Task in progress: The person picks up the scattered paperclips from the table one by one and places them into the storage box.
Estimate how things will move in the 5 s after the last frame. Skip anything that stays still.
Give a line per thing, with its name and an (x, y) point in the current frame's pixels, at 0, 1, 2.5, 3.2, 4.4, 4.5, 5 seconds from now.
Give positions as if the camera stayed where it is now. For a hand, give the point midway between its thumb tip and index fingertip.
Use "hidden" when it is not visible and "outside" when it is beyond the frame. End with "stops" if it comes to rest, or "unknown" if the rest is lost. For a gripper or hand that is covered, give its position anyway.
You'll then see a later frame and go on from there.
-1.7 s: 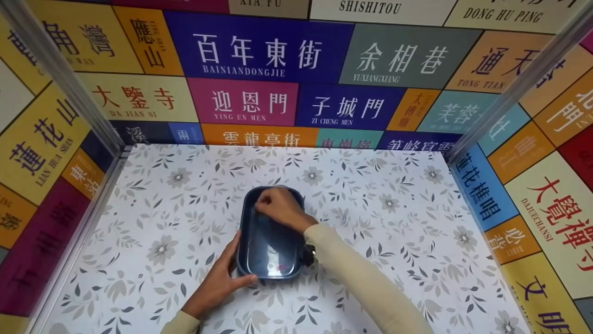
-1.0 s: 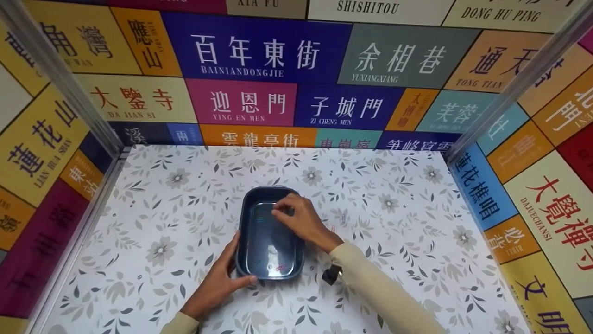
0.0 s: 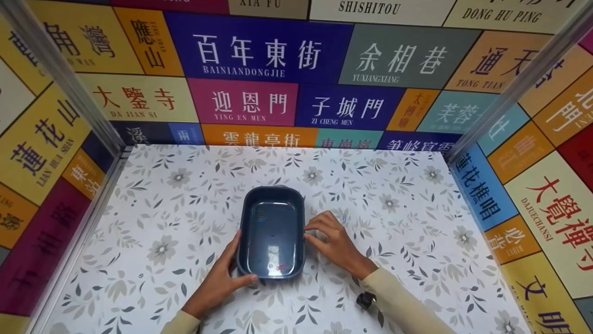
pink paperclip: hidden hidden (322, 249) (321, 249) (310, 228) (308, 226) (293, 219)
right hand: (310, 228) (322, 242) (329, 247) (330, 247) (318, 225) (316, 223) (303, 217)

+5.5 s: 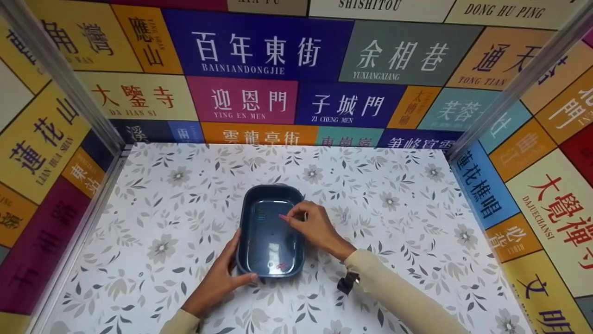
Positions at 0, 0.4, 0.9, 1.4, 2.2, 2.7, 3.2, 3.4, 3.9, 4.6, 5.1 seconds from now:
pink paperclip: (284, 217) (277, 212) (268, 210) (261, 207) (251, 196) (247, 197) (247, 197) (246, 198) (249, 203) hidden hidden
right hand: (293, 215) (287, 210) (277, 206) (271, 204) (262, 194) (257, 194) (256, 195) (254, 196) (258, 204) (258, 212) (263, 206)

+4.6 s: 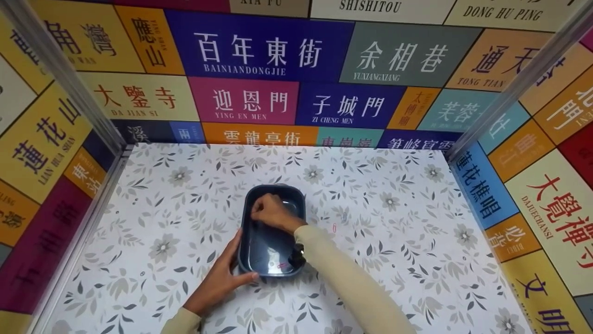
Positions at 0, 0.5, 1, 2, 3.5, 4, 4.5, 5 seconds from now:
pink paperclip: (335, 227) (335, 227) hidden hidden (336, 227) (336, 228) (333, 227) (317, 217)
right hand: (259, 212) (264, 206) (284, 202) (324, 208) (340, 222) (340, 224) (339, 222) (325, 213)

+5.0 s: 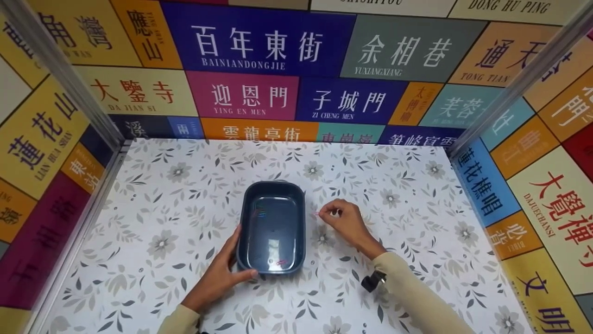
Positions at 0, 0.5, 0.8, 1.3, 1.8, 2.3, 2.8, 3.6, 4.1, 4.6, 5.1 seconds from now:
pink paperclip: (317, 214) (300, 208) (292, 207) (284, 210) (278, 214) (277, 216) (274, 217) (261, 218) stops
right hand: (325, 209) (310, 203) (302, 202) (295, 203) (288, 206) (283, 209) (282, 210) (276, 205) (286, 203) (307, 194) (324, 191)

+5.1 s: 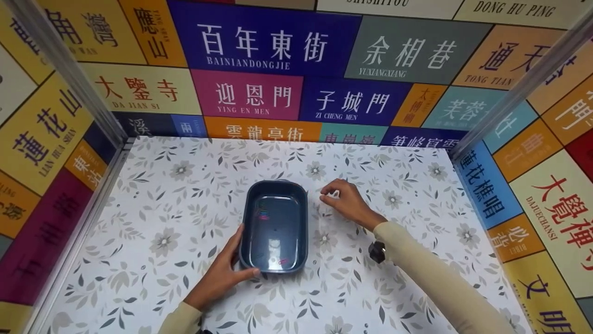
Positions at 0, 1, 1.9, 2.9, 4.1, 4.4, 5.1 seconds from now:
pale paperclip: hidden (348, 214) (348, 213) (349, 213) (337, 213) (329, 212) (313, 208)
right hand: (327, 191) (354, 198) (352, 207) (354, 210) (344, 205) (336, 204) (320, 200)

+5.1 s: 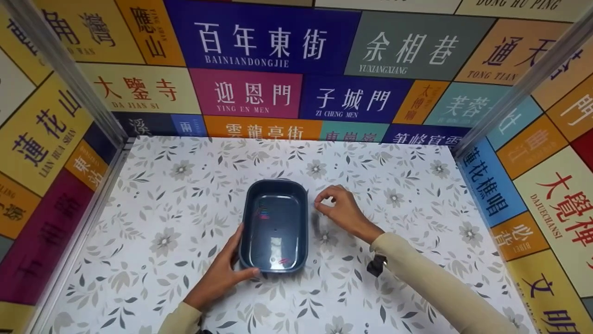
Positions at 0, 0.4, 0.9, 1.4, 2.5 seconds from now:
pale paperclip: (313, 207) (301, 207) (291, 207) (286, 206) (277, 211)
right hand: (320, 199) (308, 199) (298, 200) (294, 200) (284, 204)

